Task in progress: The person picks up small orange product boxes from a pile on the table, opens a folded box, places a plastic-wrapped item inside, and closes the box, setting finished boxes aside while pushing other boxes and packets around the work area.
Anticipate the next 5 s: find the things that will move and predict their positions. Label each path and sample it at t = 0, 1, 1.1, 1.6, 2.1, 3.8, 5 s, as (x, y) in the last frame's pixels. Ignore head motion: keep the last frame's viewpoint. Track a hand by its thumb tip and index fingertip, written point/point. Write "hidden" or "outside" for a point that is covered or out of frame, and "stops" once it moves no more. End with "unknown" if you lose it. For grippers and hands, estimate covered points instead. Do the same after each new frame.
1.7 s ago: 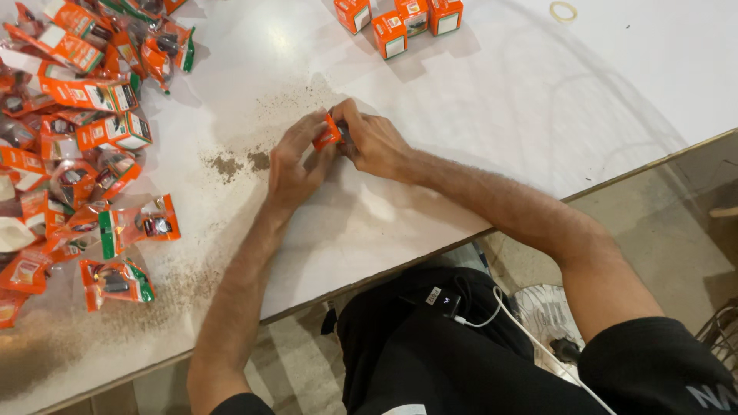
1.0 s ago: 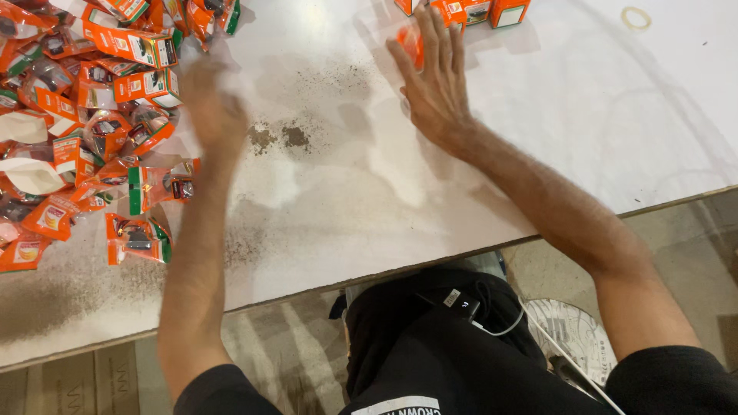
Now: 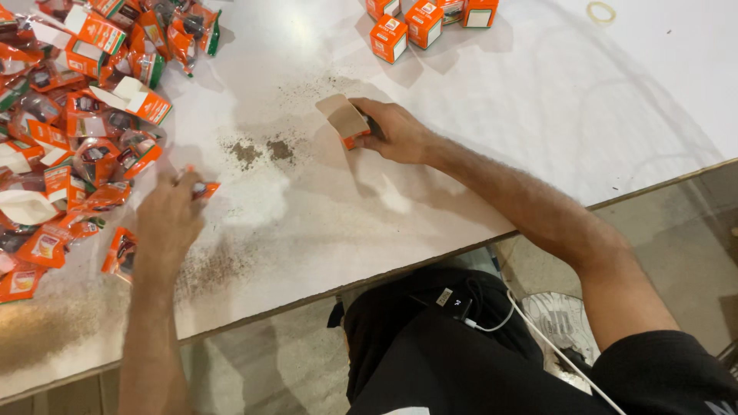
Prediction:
small orange box: (347, 122) (353, 124) (346, 124) (347, 127) (355, 120) (392, 50) (392, 50)
small orange box: (138, 101) (138, 101) (138, 101) (138, 101) (138, 101) (325, 90) (356, 130)
orange and green plastic packet: (198, 188) (340, 119) (341, 123) (343, 125) hidden hidden hidden
left hand: (204, 201)/(199, 182) (341, 111)/(324, 90) (338, 116)/(326, 95) (326, 115)/(336, 111) (347, 130)/(352, 110) unknown
right hand: (359, 145)/(345, 106) (359, 150)/(349, 105) (359, 145)/(351, 97) (366, 144)/(348, 112) (362, 141)/(366, 102) (347, 140)/(337, 92) (352, 152)/(344, 113)

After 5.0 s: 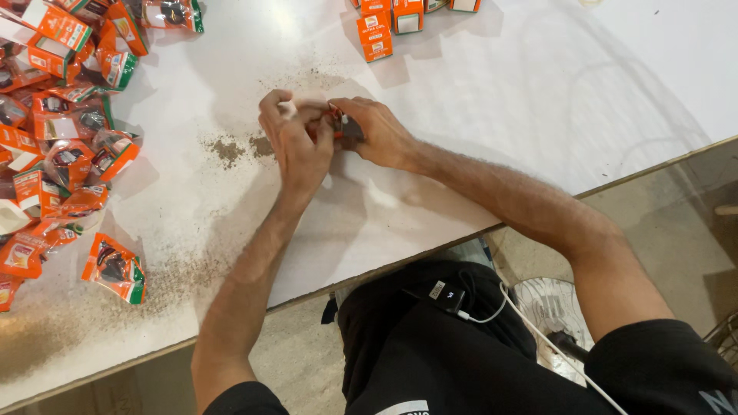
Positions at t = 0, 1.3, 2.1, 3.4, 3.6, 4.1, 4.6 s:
small orange box: (375, 37) (375, 37) outside stops
small orange box: (339, 123) (332, 125) outside outside outside outside hidden
small orange box: (407, 15) (407, 15) outside hidden hidden hidden hidden
open orange box with white flaps: hidden hidden hidden (137, 45) (137, 45) (137, 45) (189, 24)
bunch of orange packets and open boxes: (55, 150) (55, 150) (55, 150) (37, 186) (73, 155) (194, 96) (200, 86)
left hand: (322, 124)/(319, 113) (327, 137)/(323, 129) (250, 104)/(230, 79) outside (28, 127)/outside (74, 168)/(43, 142) (177, 128)/(132, 118)
right hand: (338, 145)/(329, 105) (335, 145)/(342, 108) outside (338, 61)/(325, 29) (338, 59)/(326, 29) (338, 51)/(328, 9) (297, 151)/(265, 90)

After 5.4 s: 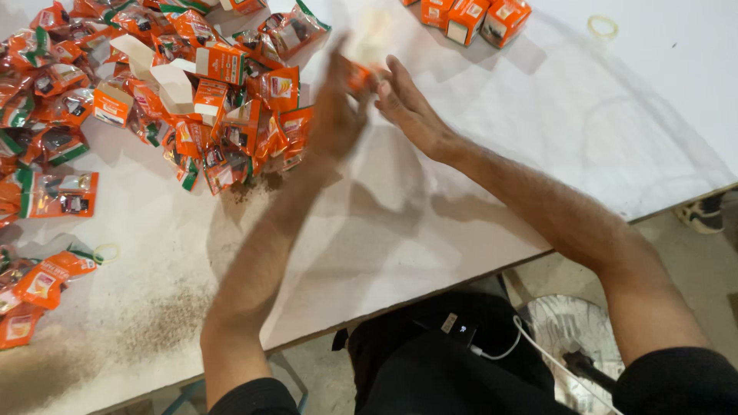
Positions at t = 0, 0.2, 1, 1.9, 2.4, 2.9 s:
small orange box: (363, 69) (376, 104) (387, 140) (362, 134) (362, 144) (369, 145)
orange and green plastic packet: (297, 148) (295, 150) (362, 139) (360, 136) hidden hidden
left hand: (365, 77)/(345, 35) (346, 155)/(339, 109) (366, 149)/(350, 129) (362, 127)/(358, 126) (355, 132)/(357, 124) (365, 154)/(361, 143)
right hand: (383, 93)/(389, 62) (370, 135)/(374, 97) (372, 167)/(373, 133) (370, 166)/(371, 122) (369, 167)/(365, 137) (367, 167)/(371, 130)

